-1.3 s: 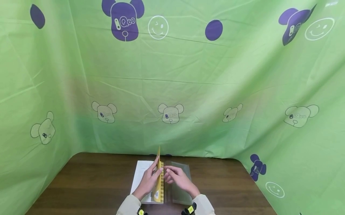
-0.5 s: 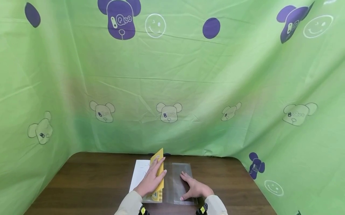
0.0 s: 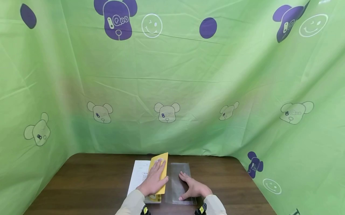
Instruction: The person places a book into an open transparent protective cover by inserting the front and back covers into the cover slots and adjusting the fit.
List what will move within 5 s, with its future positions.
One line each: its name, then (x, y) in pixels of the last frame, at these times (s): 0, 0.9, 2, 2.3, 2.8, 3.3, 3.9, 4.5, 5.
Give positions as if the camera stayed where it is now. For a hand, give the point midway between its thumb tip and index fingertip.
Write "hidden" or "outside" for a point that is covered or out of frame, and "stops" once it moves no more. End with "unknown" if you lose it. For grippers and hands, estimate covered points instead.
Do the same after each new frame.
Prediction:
left hand: (169, 170) (172, 178) (172, 182) (173, 182) (174, 181) (175, 185) unknown

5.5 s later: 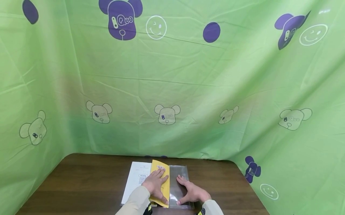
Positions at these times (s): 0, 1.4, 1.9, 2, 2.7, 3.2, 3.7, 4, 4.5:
yellow paperback book: (148, 183) (151, 183) (152, 183) (152, 183) (153, 183) (153, 183) (155, 184) stops
left hand: (171, 191) (175, 191) (177, 189) (177, 188) (167, 179) (167, 179) (169, 179) stops

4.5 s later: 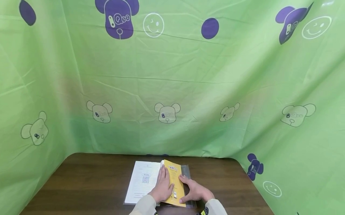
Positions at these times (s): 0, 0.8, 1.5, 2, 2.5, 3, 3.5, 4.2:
yellow paperback book: (158, 183) (160, 183) (162, 184) (165, 184) (167, 185) stops
transparent plastic book cover: (187, 185) (188, 185) (189, 185) (191, 185) (192, 185) (193, 185) (194, 184) (190, 183)
left hand: (173, 178) (168, 185) (170, 188) (174, 190) (177, 190) (178, 189) (179, 190) (176, 188)
right hand: (182, 191) (183, 190) (184, 191) (184, 193) (186, 190) (194, 184) (197, 186) (195, 178)

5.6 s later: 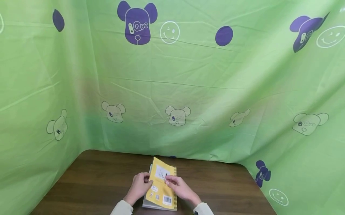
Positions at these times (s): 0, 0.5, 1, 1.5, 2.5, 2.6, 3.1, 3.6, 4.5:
yellow paperback book: (161, 186) (161, 186) (162, 186) (165, 186) (170, 191) (170, 190) (169, 186) (169, 184) (174, 184)
transparent plastic book cover: (163, 185) (162, 186) (163, 186) (166, 186) (172, 191) (171, 190) (170, 186) (169, 184) (175, 185)
left hand: (156, 180) (152, 184) (154, 184) (158, 186) (163, 189) (163, 188) (165, 187) (175, 183) (174, 180)
right hand: (169, 181) (177, 179) (180, 177) (183, 179) (186, 181) (186, 180) (184, 172) (181, 168) (178, 161)

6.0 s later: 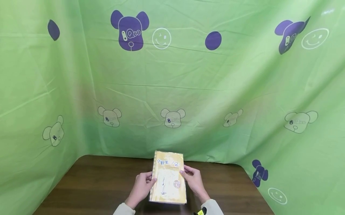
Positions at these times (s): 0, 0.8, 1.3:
yellow paperback book: (168, 177) (167, 182) (168, 186)
transparent plastic book cover: (168, 177) (167, 182) (168, 186)
left hand: (159, 178) (159, 183) (159, 190)
right hand: (185, 170) (182, 175) (182, 179)

